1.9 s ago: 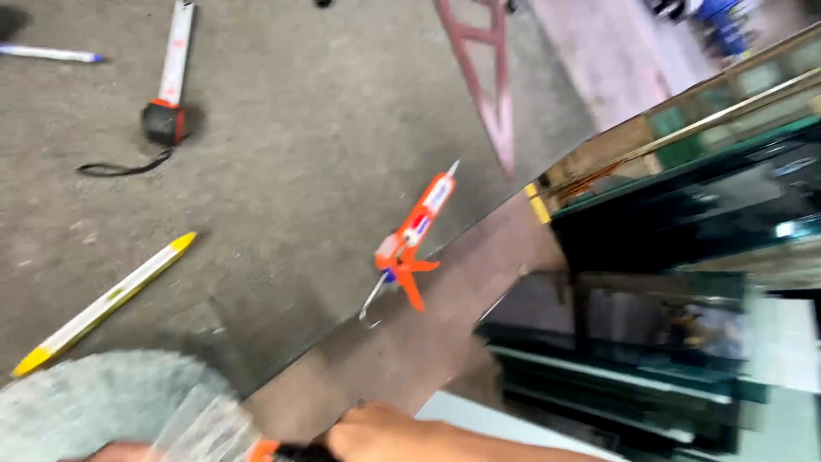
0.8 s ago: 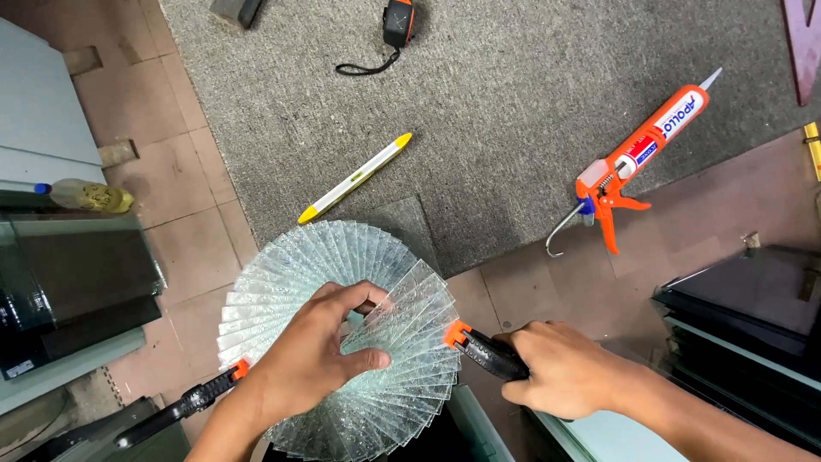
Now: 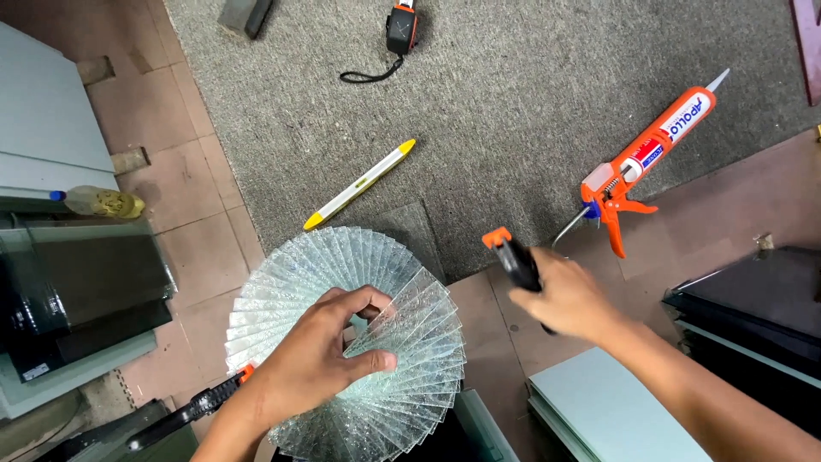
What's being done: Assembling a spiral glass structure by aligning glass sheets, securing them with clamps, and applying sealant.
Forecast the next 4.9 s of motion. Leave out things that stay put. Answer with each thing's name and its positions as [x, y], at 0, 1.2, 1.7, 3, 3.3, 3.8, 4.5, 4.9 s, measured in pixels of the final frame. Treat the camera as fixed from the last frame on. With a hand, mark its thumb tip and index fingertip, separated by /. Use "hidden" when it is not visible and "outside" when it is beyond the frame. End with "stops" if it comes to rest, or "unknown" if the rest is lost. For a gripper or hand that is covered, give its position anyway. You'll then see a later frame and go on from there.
black spring clamp with orange tips: [518, 264] [481, 180] stops
left hand: [397, 360]/[394, 325] [354, 291]/[390, 296] [393, 330]/[395, 301] [329, 294]/[325, 273] [335, 294]/[319, 247] [348, 333]/[337, 273] [354, 310]/[328, 250] [343, 334]/[324, 254]
right hand: [518, 292]/[518, 271] [530, 288]/[560, 272] [487, 344]/[464, 338] [441, 318]/[455, 327] [444, 338]/[451, 322] [433, 356]/[456, 327] [432, 349]/[449, 327] [423, 362]/[454, 331]

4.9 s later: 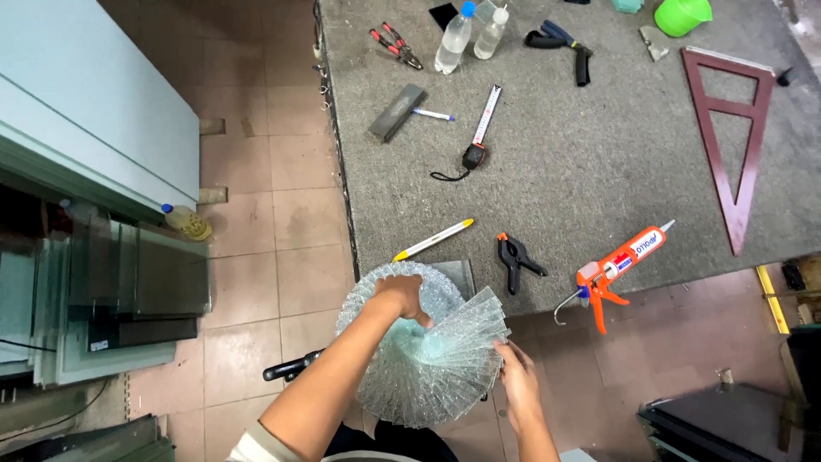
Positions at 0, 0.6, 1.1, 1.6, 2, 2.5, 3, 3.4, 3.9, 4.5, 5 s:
left hand: [434, 328]/[420, 279] [466, 303]/[444, 260] [468, 306]/[459, 259] [469, 311]/[457, 264] [473, 313]/[461, 267] [472, 313]/[461, 267] [471, 313]/[460, 268] [471, 313]/[460, 269] [477, 314]/[464, 269] [479, 316]/[461, 269] [475, 315]/[444, 291]

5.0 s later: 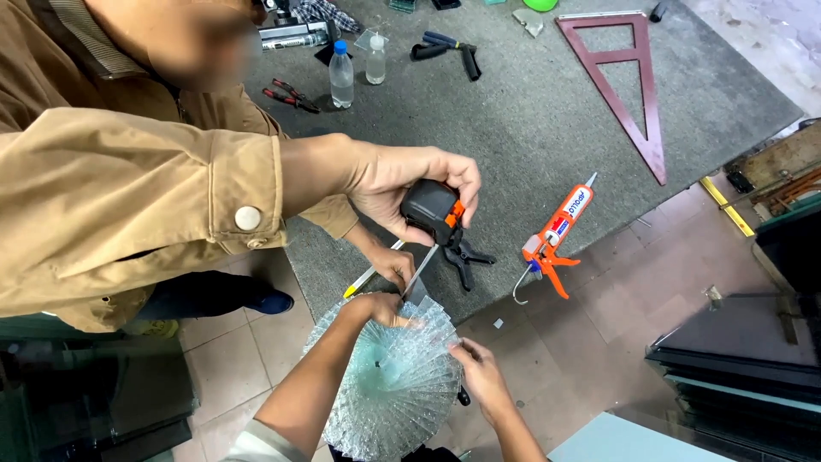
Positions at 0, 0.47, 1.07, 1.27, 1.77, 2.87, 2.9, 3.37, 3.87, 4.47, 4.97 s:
left hand: [425, 327]/[398, 312] [424, 329]/[392, 319] [424, 330]/[395, 284] [424, 330]/[397, 290] [426, 329]/[397, 287] [396, 323]/[396, 325] [395, 327]/[395, 329] [408, 354]/[401, 350] [401, 355]/[402, 352] [402, 361]/[403, 352] [401, 364]/[402, 351]
right hand: [448, 343]/[458, 337] [450, 343]/[460, 337] [448, 344]/[460, 338] [448, 344]/[460, 338] [449, 343]/[460, 337] [452, 345]/[461, 340] [453, 345]/[461, 340] [452, 346]/[460, 341] [455, 344]/[454, 344] [471, 343]/[463, 347] [469, 344]/[462, 348]

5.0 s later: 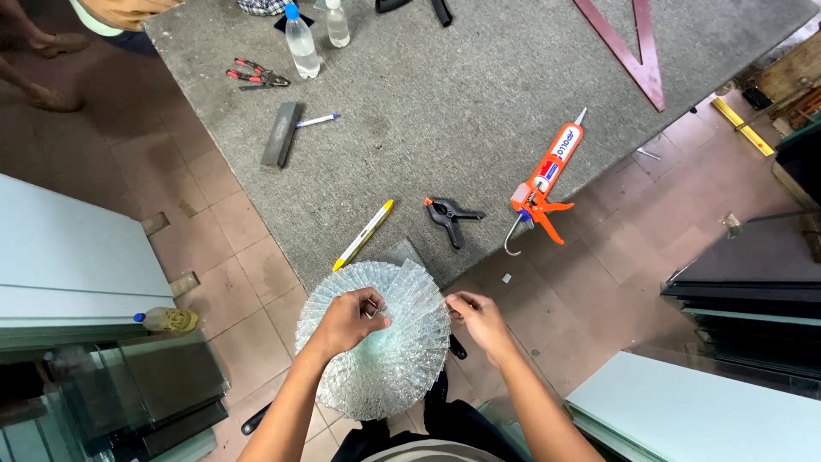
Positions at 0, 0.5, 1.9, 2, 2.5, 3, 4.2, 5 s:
right hand: [449, 298]/[444, 302] [457, 329]/[460, 302] [422, 344]/[439, 311] [423, 344]/[439, 311] [423, 344]/[437, 312] [424, 344]/[437, 312] [495, 289]/[489, 296] [470, 284]/[460, 283]

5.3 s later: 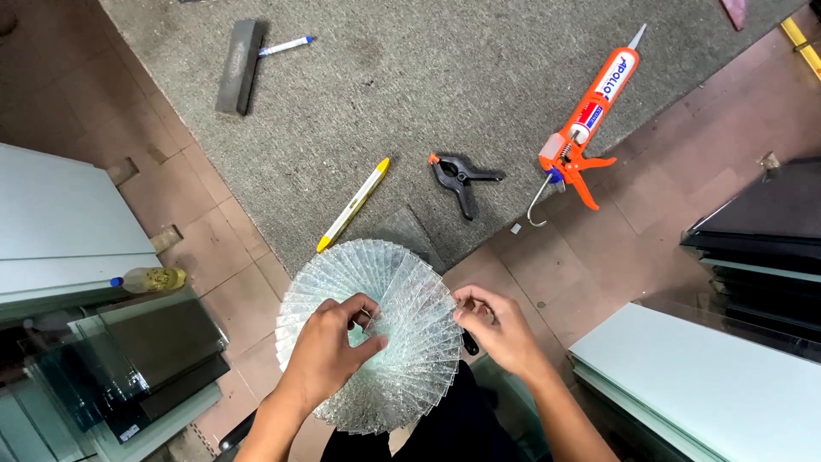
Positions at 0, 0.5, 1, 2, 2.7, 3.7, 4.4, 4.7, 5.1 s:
left hand: [386, 342]/[378, 324] [385, 342]/[379, 323] [387, 342]/[379, 324] [387, 342]/[380, 324] [384, 344]/[378, 323] [361, 343]/[365, 316] [374, 370]/[354, 345] stops
right hand: [456, 313]/[451, 309] [445, 308]/[446, 316] [459, 303]/[448, 310] [473, 298]/[459, 313] [459, 298]/[453, 313] [449, 308]/[454, 314] stops

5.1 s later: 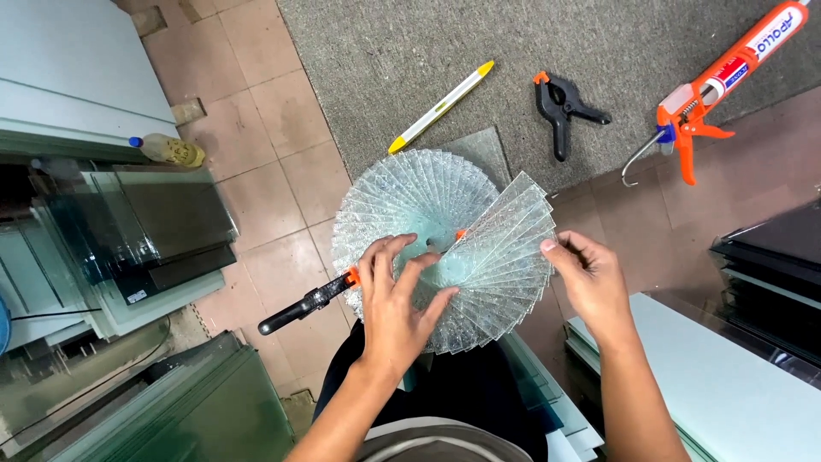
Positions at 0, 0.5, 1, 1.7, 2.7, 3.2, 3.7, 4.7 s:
left hand: [455, 288]/[438, 261] [458, 291]/[437, 261] [331, 118]/[307, 117] [444, 173]/[440, 149] [492, 208]/[484, 203] unknown
right hand: [547, 246]/[545, 258] [543, 249]/[542, 258] [540, 244]/[541, 247] [577, 233]/[545, 249] [535, 183]/[535, 204] unknown

